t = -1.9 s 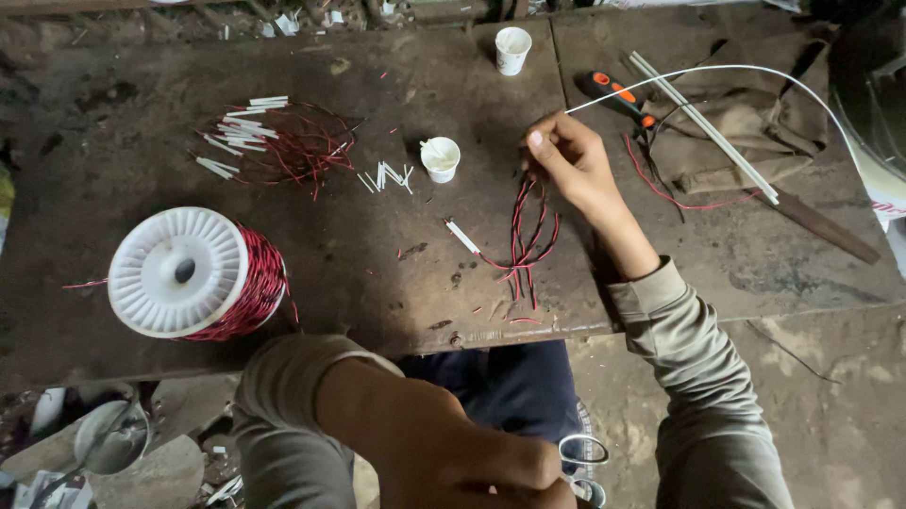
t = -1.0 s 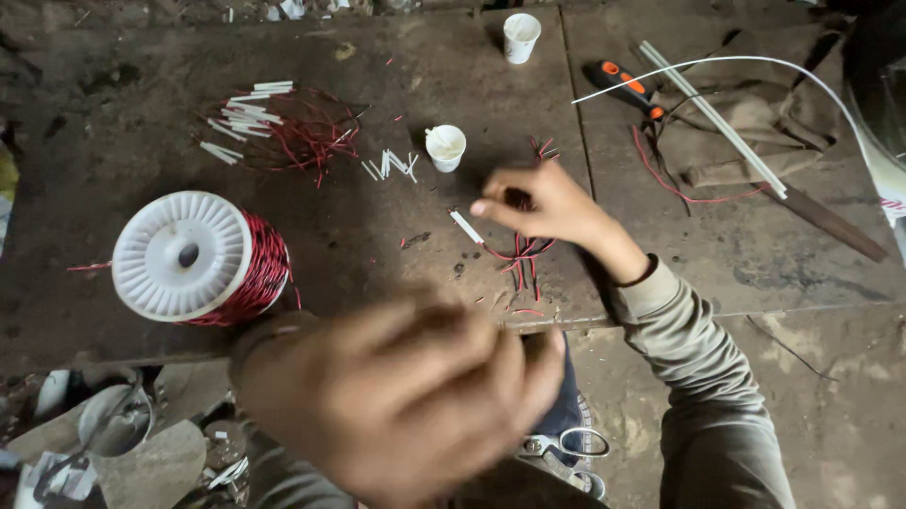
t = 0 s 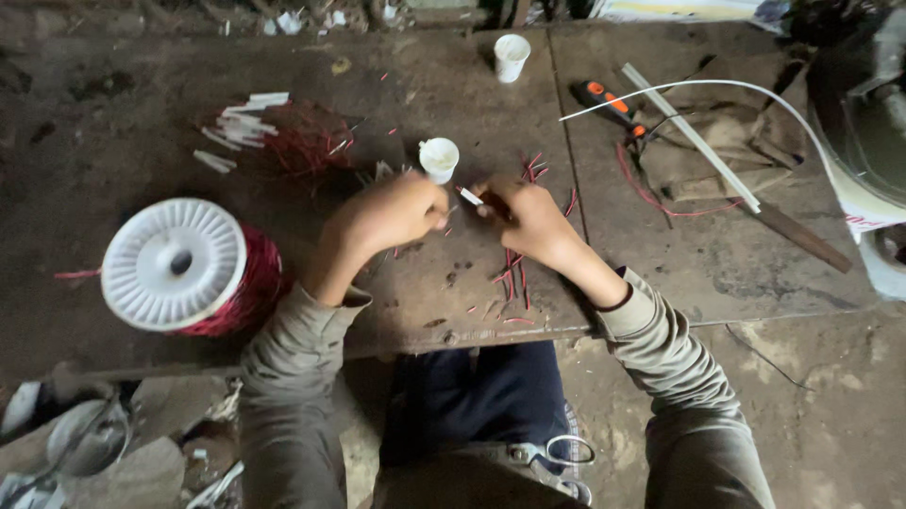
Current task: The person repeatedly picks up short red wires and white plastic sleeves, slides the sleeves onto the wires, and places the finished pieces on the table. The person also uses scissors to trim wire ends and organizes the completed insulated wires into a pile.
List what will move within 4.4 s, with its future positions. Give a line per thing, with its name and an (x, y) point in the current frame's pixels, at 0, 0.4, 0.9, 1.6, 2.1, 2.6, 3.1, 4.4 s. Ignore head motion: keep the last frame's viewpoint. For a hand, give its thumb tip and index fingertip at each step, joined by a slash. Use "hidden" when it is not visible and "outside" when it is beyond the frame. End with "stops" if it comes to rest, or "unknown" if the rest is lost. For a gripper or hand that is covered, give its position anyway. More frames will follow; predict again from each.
twisted red-black wire with two white sleeves: (488, 212) (490, 192) (499, 189) (497, 179) (523, 237) (572, 308) (555, 287) (557, 275)
left hand: (451, 224)/(444, 218) (474, 182)/(478, 169) (467, 170)/(474, 161) (460, 179)/(461, 164) (510, 241)/(529, 228) (531, 306)/(542, 291) (533, 276)/(543, 262) (563, 231)/(566, 215)
right hand: (485, 213)/(477, 194) (488, 198)/(489, 183) (508, 184)/(516, 147) (510, 185)/(496, 176) (531, 232)/(527, 230) (552, 278)/(569, 268) (536, 262)/(538, 247) (543, 285)/(529, 277)

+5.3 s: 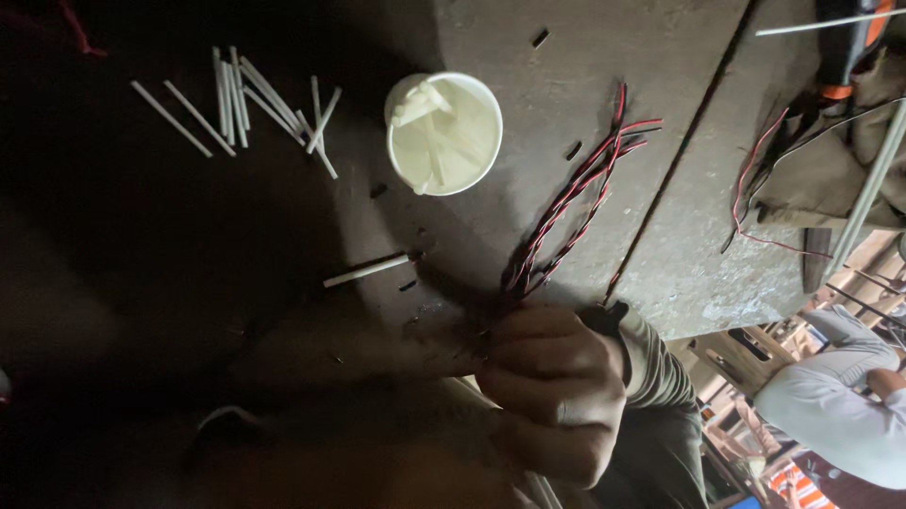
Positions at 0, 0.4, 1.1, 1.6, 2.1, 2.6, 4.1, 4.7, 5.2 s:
twisted red-black wire with two white sleeves: (538, 485) (553, 492) (443, 418) (383, 448) (396, 451) (510, 332) (423, 392) (445, 389) (432, 455)
black wire with one white sleeve: (330, 283) (330, 283) (330, 283) (330, 283) (330, 283) (306, 250) (376, 244) (395, 255) (415, 267)
left hand: (641, 344)/(660, 322) (643, 328)/(661, 304) outside/(406, 493) (326, 476)/(358, 451) (275, 371)/(308, 342) (316, 331)/(298, 304) (288, 288)/(325, 254) (301, 305)/(331, 280) (349, 190)/(337, 198)
right hand: (495, 428)/(513, 427) (506, 409)/(519, 407) (471, 356)/(467, 346) (411, 375)/(407, 327) (376, 355)/(353, 332) (583, 231)/(575, 220) (352, 314)/(352, 296) (357, 334)/(336, 308) (363, 337)/(366, 367)

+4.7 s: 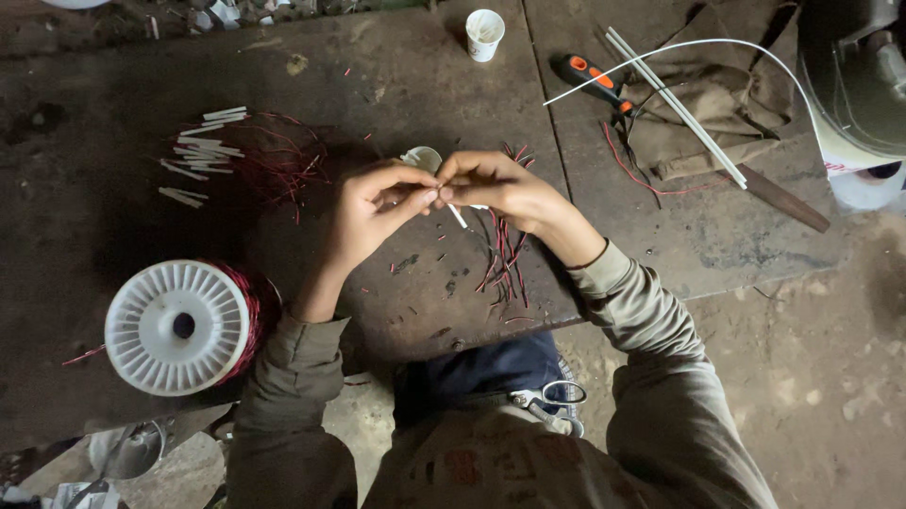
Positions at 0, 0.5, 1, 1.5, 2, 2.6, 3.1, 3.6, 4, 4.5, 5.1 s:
twisted red-black wire with two white sleeves: (493, 218) (508, 261) (503, 223) (508, 217) (506, 245) (505, 215) (487, 188) (492, 179) (503, 202) (502, 240) (304, 135)
black wire with one white sleeve: (463, 223) (471, 225) (480, 226) (492, 225) hidden hidden hidden hidden hidden hidden hidden
left hand: (429, 195)/(435, 181) (432, 181)/(429, 188) (436, 185)/(434, 173) (424, 184)/(430, 161) (432, 180)/(429, 177) (447, 196)/(446, 182) (430, 166)/(441, 164) (445, 177)/(438, 183) (435, 189)/(428, 160) (429, 175)/(424, 187) (165, 140)/(205, 151)
right hand: (449, 197)/(440, 195) (454, 212)/(456, 204) (458, 189)/(451, 180) (472, 184)/(462, 177) (464, 197)/(465, 186) (464, 191)/(458, 190) (460, 185)/(459, 171) (465, 184)/(463, 171) (473, 169)/(468, 165) (457, 192)/(464, 185) (261, 113)/(278, 80)

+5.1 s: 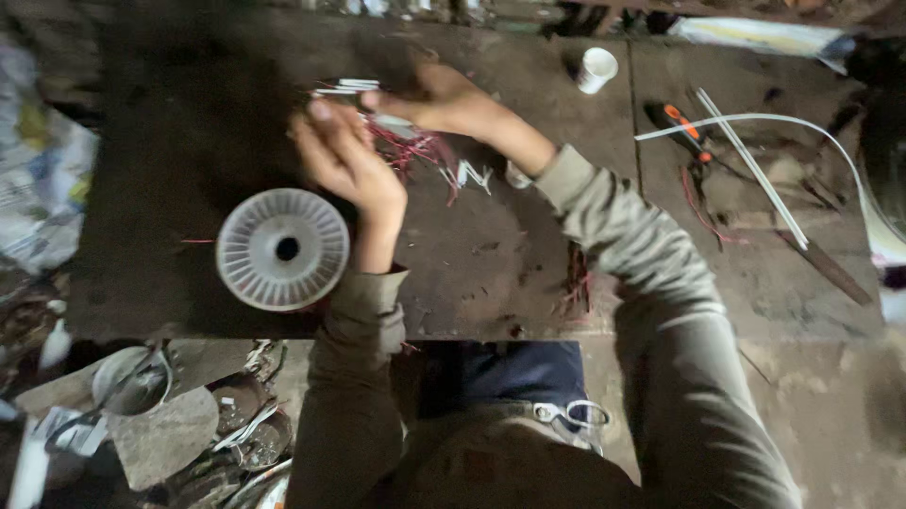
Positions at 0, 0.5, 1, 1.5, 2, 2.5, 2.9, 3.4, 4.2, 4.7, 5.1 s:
twisted red-black wire with two white sleeves: (403, 134) (390, 147) stops
white paper cup of sleeves: (509, 170) (509, 170) (509, 170) (509, 170) (509, 170) (512, 170) (515, 169) (509, 179) (511, 202) (520, 191) (520, 191)
twisted red-black wire: hidden hidden (593, 223) (599, 232) (592, 227) (606, 198) (612, 108) (610, 124) (591, 150) (577, 161) (577, 166)
pair of white sleeves: hidden hidden hidden hidden hidden hidden hidden hidden hidden (507, 169) (547, 159)
left hand: (317, 110)/(341, 127) (551, 198)/(536, 200) (579, 213)/(570, 204) (592, 210)/(595, 204) (587, 220)/(582, 212) (574, 179)/(568, 170) (512, 192)/(520, 170) (509, 184)/(510, 173) (503, 197)/(506, 188) (509, 174)/(512, 162) (541, 165)/(543, 142)
right hand: (381, 106)/(396, 83) (605, 204)/(625, 206) (599, 223)/(611, 211) (600, 229)/(605, 228) (585, 233)/(592, 224) (611, 199)/(603, 197) (613, 109)/(600, 111) (609, 133)/(608, 132) (600, 156)/(588, 145) (565, 167)/(566, 163) (552, 177)/(552, 176)

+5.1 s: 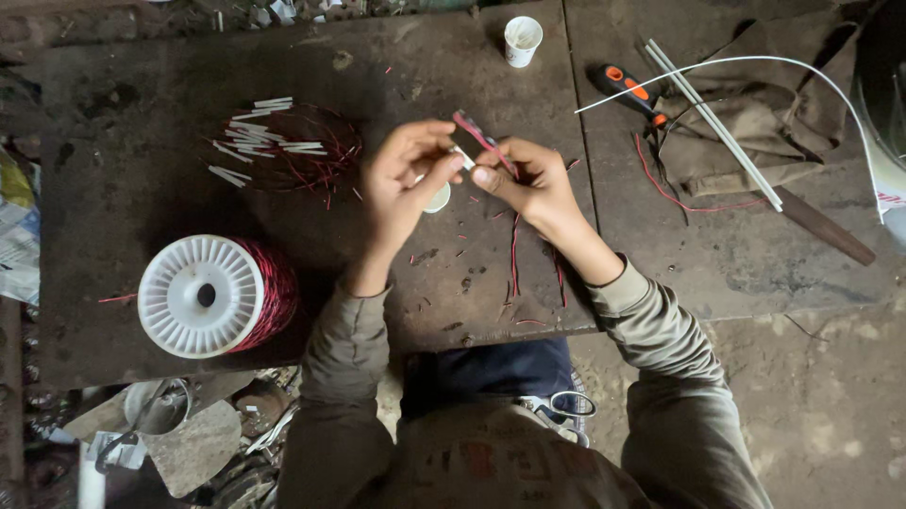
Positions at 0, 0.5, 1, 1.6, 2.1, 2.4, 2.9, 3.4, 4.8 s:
twisted red-black wire: (503, 158) (475, 164) (467, 183) (467, 187) (469, 188) (468, 188) (468, 190) (463, 192) (473, 171)
pair of white sleeves: (462, 157) (412, 131) (409, 131) (415, 136) (419, 138) (424, 140) (428, 142) (431, 142) (454, 143)
left hand: (456, 164)/(455, 139) (405, 131)/(395, 104) (402, 131)/(389, 104) (410, 133)/(398, 102) (415, 136)/(402, 108) (418, 139)/(405, 112) (424, 142)/(411, 113) (427, 141)/(413, 110) (452, 150)/(412, 95)
right hand: (475, 174)/(477, 171) (485, 163)/(477, 163) (475, 189)/(484, 188) (473, 201)/(478, 194) (471, 197)/(488, 216) (467, 203)/(485, 218) (469, 203)/(488, 222) (464, 213)/(484, 222) (485, 158)/(503, 130)

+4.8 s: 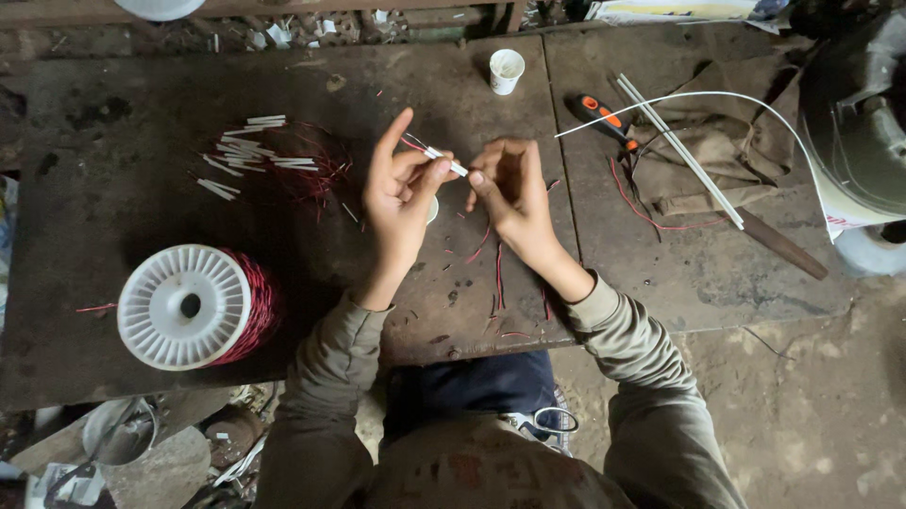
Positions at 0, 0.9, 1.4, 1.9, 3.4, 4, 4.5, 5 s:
single white sleeve: hidden hidden hidden (430, 157) (435, 160) (472, 185) (453, 174) (430, 201)
short red wire: (643, 216) (643, 216) (644, 207) hidden (481, 203) (515, 224) (525, 249) (424, 289)
left hand: (444, 166)/(408, 116) (425, 218)/(428, 212) (429, 202)/(434, 191) (421, 158)/(423, 145) (439, 171)/(423, 135) (479, 198)/(458, 155) (459, 184)/(444, 151) (420, 188)/(429, 171)
right hand: (474, 175)/(491, 150) (535, 200)/(553, 188) (614, 166)/(627, 150) (595, 159)/(606, 154) (470, 198)/(480, 187) (505, 151)/(497, 141) (479, 182)/(492, 149) (475, 165)/(496, 155)

